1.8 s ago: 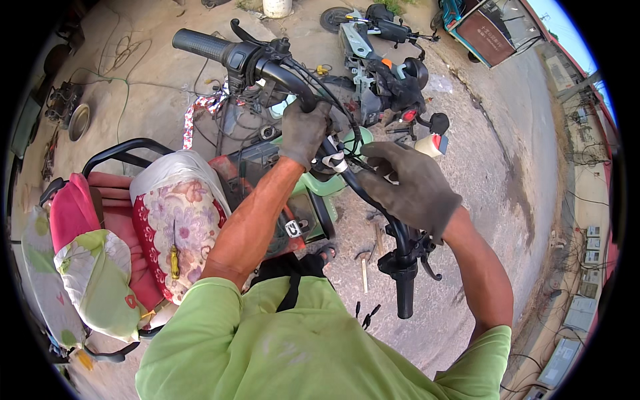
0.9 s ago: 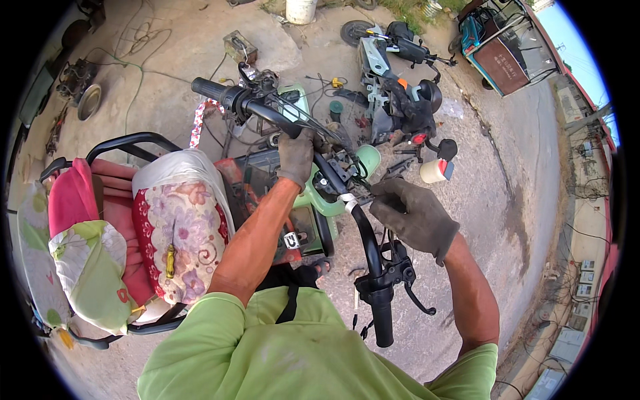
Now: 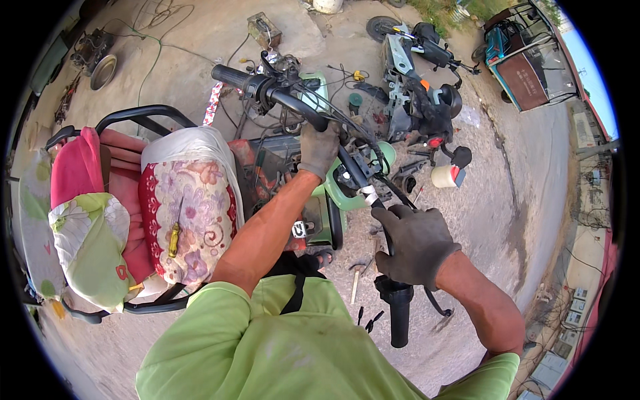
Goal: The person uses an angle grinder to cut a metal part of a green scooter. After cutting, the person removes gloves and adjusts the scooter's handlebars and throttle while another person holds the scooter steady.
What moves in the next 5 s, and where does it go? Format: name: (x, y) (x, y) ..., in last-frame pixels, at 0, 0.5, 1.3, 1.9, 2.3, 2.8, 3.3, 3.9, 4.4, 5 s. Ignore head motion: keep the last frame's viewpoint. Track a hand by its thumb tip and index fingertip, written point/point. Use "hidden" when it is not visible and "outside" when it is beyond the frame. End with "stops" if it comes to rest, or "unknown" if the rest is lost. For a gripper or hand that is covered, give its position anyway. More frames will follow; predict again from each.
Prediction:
black scooter handlebar with grips and brake levers: (354, 170) (351, 166) (346, 169) (376, 166) (350, 168) (348, 165) (355, 167) (356, 167) (353, 166) (351, 169)
left hand: (332, 122)/(335, 130) (336, 119)/(338, 130) (272, 219)/(274, 223) (267, 210)/(259, 219) (276, 221)/(264, 221) (337, 190)/(325, 157) (350, 184)/(334, 155) (351, 187)/(337, 158) (350, 177)/(337, 153) (279, 237)/(280, 237)
right hand: (389, 254)/(385, 212) (388, 243)/(387, 207) (395, 237)/(391, 202) (419, 235)/(413, 199) (399, 236)/(389, 204) (383, 233)/(385, 204) (381, 232)/(383, 207) (382, 231)/(381, 204) (383, 231)/(383, 206) (396, 236)/(390, 205)

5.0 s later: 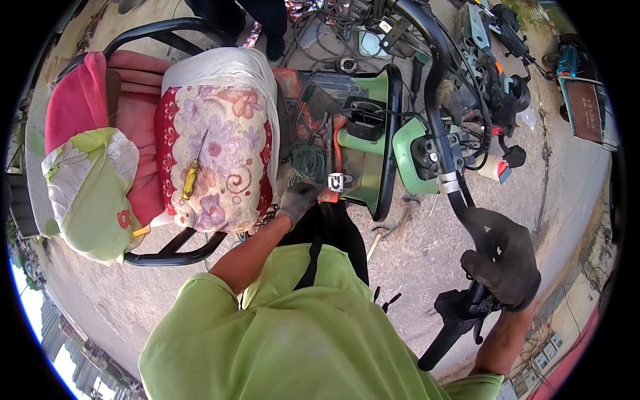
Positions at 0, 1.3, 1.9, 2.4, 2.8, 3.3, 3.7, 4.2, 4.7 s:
black scooter handlebar with grips and brake levers: (444, 155) (481, 157) (485, 156) (488, 162) (490, 163) (493, 160) (455, 159) stops
left hand: (316, 191)/(316, 190) (295, 172)/(293, 170) (301, 151)/(305, 150) (294, 158)/(290, 155) (298, 156)/(298, 148) (302, 154)/(300, 147) (305, 175)/(304, 174) (324, 178)/(332, 176) (418, 132)/(415, 125)
right hand: (471, 260)/(473, 217) (500, 258)/(504, 214) (501, 257)/(507, 215) (501, 260)/(508, 218) (501, 260)/(509, 218) (503, 257)/(510, 214) (478, 269)/(485, 225) (461, 246)/(464, 211) (442, 235)/(447, 203)

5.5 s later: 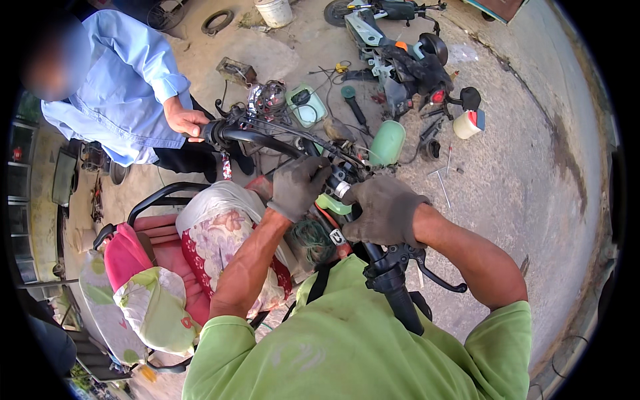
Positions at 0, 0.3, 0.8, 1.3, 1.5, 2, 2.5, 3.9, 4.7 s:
right hand: (351, 226)/(362, 211) (353, 232)/(358, 208) (352, 228)/(357, 204) (352, 229)/(356, 205) (351, 230)/(356, 205) (348, 228)/(360, 210) (351, 226)/(357, 204) (342, 174)/(363, 158) (343, 173)/(362, 161)

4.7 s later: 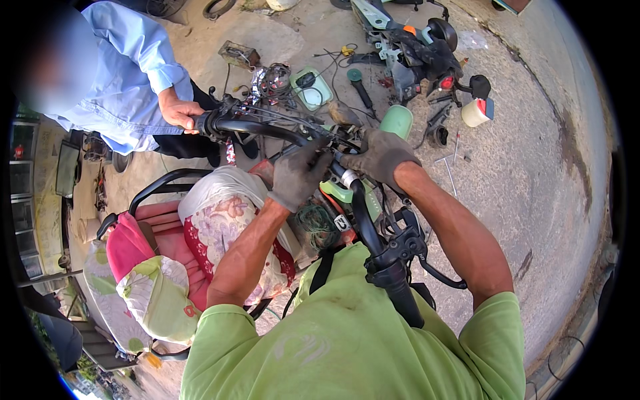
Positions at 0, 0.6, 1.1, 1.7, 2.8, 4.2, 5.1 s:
left hand: (328, 158)/(325, 147) (332, 156)/(326, 147) (336, 155)/(329, 149) (333, 157)/(325, 154) (336, 154)/(328, 151) (334, 155)/(330, 149) (296, 185)/(305, 172)

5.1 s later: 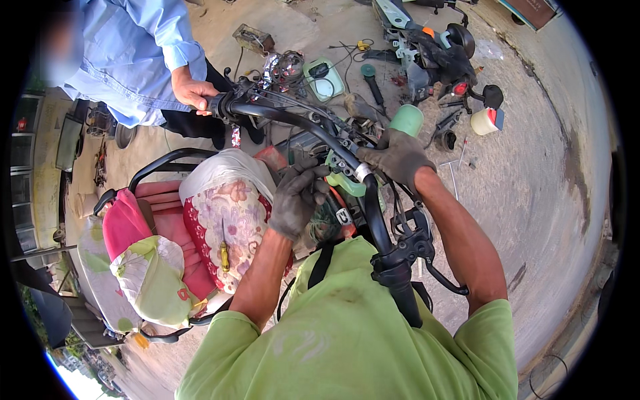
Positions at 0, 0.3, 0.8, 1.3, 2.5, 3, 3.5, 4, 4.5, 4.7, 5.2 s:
black scooter handlebar with grips and brake levers: (348, 157) (350, 157) (351, 157) (353, 158) (353, 158) (352, 158) (351, 159) (351, 158) (352, 158) (351, 160) (357, 171)
left hand: (307, 173)/(317, 161) (310, 176)/(317, 165) (305, 180)/(313, 164) (311, 181)/(314, 167) (338, 180)/(337, 169) (343, 178)/(342, 170) stops
right hand: (362, 155)/(379, 147) (361, 155)/(385, 152) (362, 155)/(386, 151) (363, 155)/(388, 151) (363, 155)/(389, 152) (362, 155)/(385, 152) (364, 155)/(382, 150) (361, 152)/(382, 150) (389, 230)/(365, 232) (415, 241)/(367, 247) (425, 225)/(376, 231)

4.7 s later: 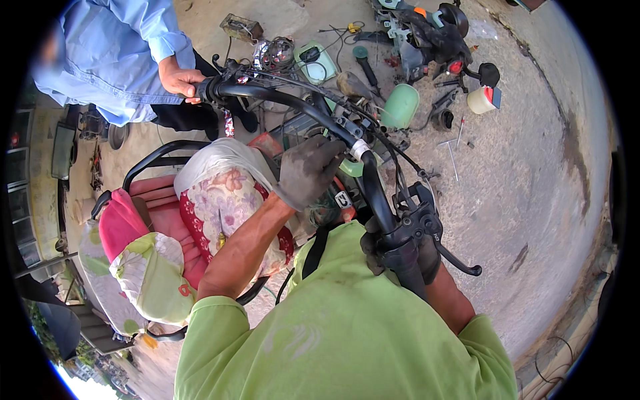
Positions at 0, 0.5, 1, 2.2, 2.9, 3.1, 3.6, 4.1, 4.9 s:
black scooter handlebar with grips and brake levers: (346, 137) (353, 147) (361, 168) (349, 175) (355, 174) (353, 176) (353, 170) stops
left hand: (337, 158)/(340, 147) (339, 156)/(340, 147) (334, 137)/(333, 131) (338, 140)/(335, 129) (334, 136)/(330, 129) (335, 140)/(333, 130) (339, 150)/(332, 135) (340, 144)/(334, 132) (343, 148)/(331, 143)
right hand: (420, 219)/(368, 229) (429, 203)/(378, 211) (426, 194)/(379, 197) (407, 199)/(378, 194) (404, 199)/(375, 190) (405, 201)/(377, 193) (426, 196)/(378, 196) (427, 195)/(378, 199) (417, 202)/(378, 198)

